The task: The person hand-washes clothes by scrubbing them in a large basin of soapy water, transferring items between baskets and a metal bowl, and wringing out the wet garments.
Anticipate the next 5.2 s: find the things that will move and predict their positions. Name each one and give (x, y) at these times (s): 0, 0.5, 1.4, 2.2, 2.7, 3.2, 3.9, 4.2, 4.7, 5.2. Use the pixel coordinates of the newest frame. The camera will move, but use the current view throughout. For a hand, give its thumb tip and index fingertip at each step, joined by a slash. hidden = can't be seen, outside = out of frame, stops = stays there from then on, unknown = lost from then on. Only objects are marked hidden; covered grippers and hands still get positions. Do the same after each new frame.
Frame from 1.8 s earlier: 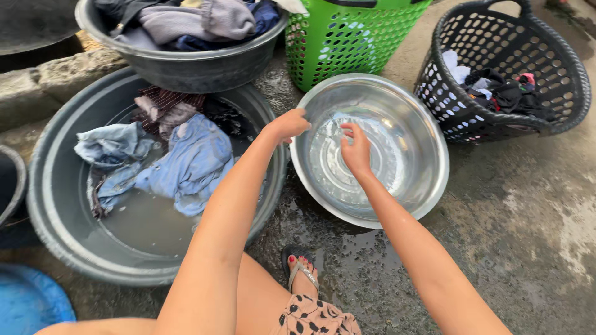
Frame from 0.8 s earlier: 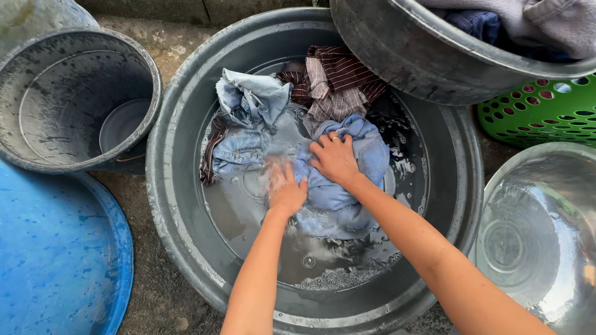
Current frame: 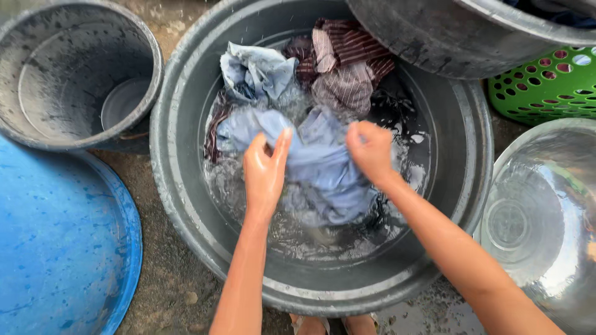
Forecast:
light blue garment: (321, 166) (340, 166) (331, 159) (315, 173) (311, 203) (311, 146) (314, 163) (310, 173) (296, 137) (285, 147)
left hand: (279, 132)/(287, 140) (282, 152)/(281, 137) (269, 152)/(281, 151) (289, 141)/(288, 135) (309, 193)/(298, 180) (264, 164)/(252, 122) (260, 159)/(251, 148) (265, 158)/(268, 154) (300, 147)/(277, 132) (295, 159)/(288, 143)
right hand: (352, 129)/(353, 139) (303, 148)/(307, 137) (273, 141)/(283, 148) (331, 152)/(335, 147) (334, 169)/(338, 156) (390, 127)/(385, 125) (389, 145)/(389, 127) (381, 149)/(371, 138) (305, 155)/(314, 129) (312, 161)/(315, 143)

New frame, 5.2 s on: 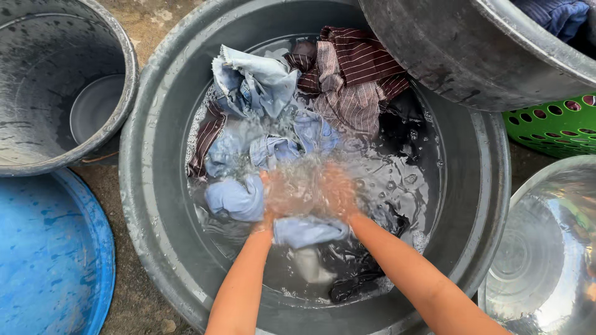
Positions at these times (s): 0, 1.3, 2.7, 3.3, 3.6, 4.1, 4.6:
light blue garment: (284, 181) (334, 221) (304, 171) (343, 200) (316, 90) (301, 138) (334, 201)
left hand: (294, 186)/(287, 168) (324, 176)/(330, 170) (291, 195)/(287, 168) (320, 248)/(243, 169) (331, 212)/(246, 187) (278, 67)/(264, 5) (333, 260)/(314, 236)
right hand: (313, 190)/(316, 169) (325, 254)/(330, 233) (304, 194)/(316, 165) (331, 119)/(352, 140) unknown

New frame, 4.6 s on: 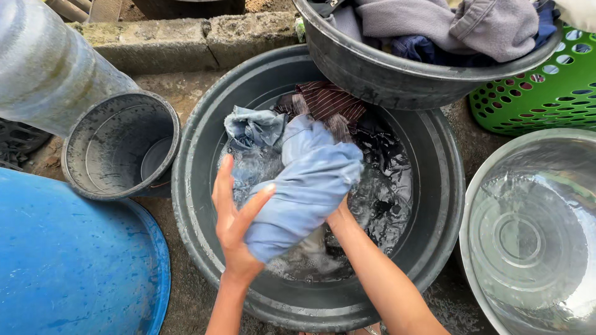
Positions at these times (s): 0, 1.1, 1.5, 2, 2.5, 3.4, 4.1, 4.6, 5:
light blue garment: (303, 191) (251, 194) (273, 177) (283, 223) (282, 238) (585, 220) (487, 200) stops
blue denim shorts: (253, 135) (253, 135) (253, 135) (253, 135) (253, 135) (253, 135) (253, 135) (267, 178) (264, 182)
left hand: (283, 218)/(260, 198) (187, 157)/(198, 156) (236, 173)/(242, 168) (242, 208)/(247, 210) (290, 191)/(294, 191) (423, 232)/(429, 169) (267, 182)/(253, 160) (277, 186)/(271, 175) (207, 146)/(196, 144)
right hand: (341, 162)/(312, 160) (299, 232)/(298, 209) (323, 177)/(285, 175) (312, 219)/(306, 205) (259, 289)/(266, 281) outside/(588, 266) (411, 182)/(407, 173) (298, 195)/(290, 172) (303, 169)/(301, 149)

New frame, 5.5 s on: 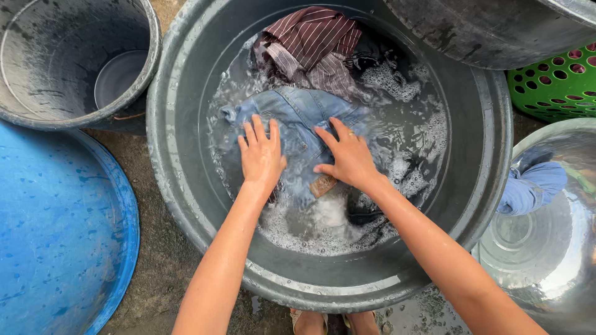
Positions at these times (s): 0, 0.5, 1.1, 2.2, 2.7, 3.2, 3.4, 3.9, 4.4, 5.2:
blue denim shorts: (296, 130) (297, 129) (292, 130) (265, 149) (284, 140) (285, 137) (290, 140) (211, 127) (301, 143) (304, 155)
left hand: (281, 158)/(270, 123) (263, 149)/(260, 139) (232, 122)/(233, 116) (238, 155)/(243, 145) (301, 149)/(290, 134) (309, 165)/(308, 149) (293, 152)/(292, 134) (126, 116)/(126, 96) (253, 121)/(263, 123) (274, 146)/(285, 142)
right hand: (317, 170)/(318, 130) (304, 175)/(302, 163) (306, 168)/(302, 162) (312, 155)/(308, 148) (338, 160)/(325, 144) (368, 163)/(356, 162) (346, 166)/(334, 138) (346, 112)/(336, 107) (362, 119)/(369, 119) (280, 165)/(293, 178)

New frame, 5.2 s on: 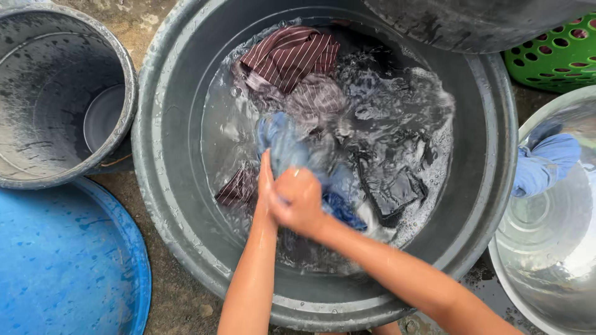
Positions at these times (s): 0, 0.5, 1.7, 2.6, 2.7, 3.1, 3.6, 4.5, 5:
blue denim shorts: (298, 163) (305, 177) (303, 162) (316, 173) (321, 183) (311, 170) (314, 170) (277, 191) (327, 180)
left hand: (266, 157)/(277, 150) (260, 150)/(273, 146) (210, 151)/(232, 141) (270, 169)/(280, 161) (273, 173)/(282, 165) (269, 161)/(284, 160) (295, 169)/(272, 169) (248, 183)/(225, 188) (260, 205)/(254, 185)
right hand: (273, 182)/(288, 193) (327, 115)/(334, 121) (406, 138)/(398, 130) (256, 225)/(272, 221) (277, 163)/(288, 168) (263, 204)/(280, 208) (323, 159)/(330, 153) (334, 160)/(336, 152) (420, 150)/(424, 136)

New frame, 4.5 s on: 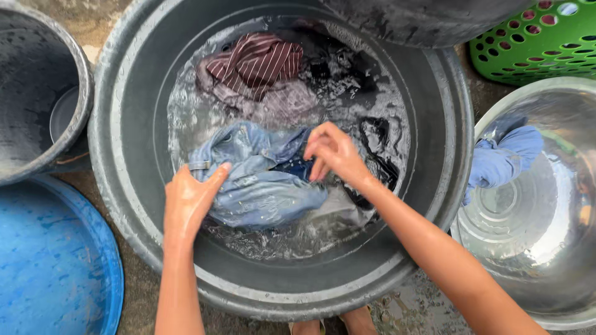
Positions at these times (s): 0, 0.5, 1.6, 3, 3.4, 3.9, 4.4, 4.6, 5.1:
blue denim shorts: (256, 177) (304, 165) (291, 174) (259, 179) (295, 141) (292, 144) (290, 155) (286, 159) (302, 171)
left hand: (226, 168)/(203, 173) (238, 189)/(232, 170) (243, 152)/(258, 147) (190, 181)/(191, 162) (260, 142)/(259, 130) (239, 134)/(261, 127) (245, 161)/(261, 157) (232, 179)/(251, 169) (279, 151)/(283, 150)
right hand: (313, 146)/(315, 139) (393, 135)/(398, 121) (218, 216)/(235, 211) (351, 167)/(344, 154) (338, 104)/(346, 108) (253, 189)/(274, 180) (234, 173)/(255, 179) (234, 171)/(251, 181) (323, 124)/(333, 117)

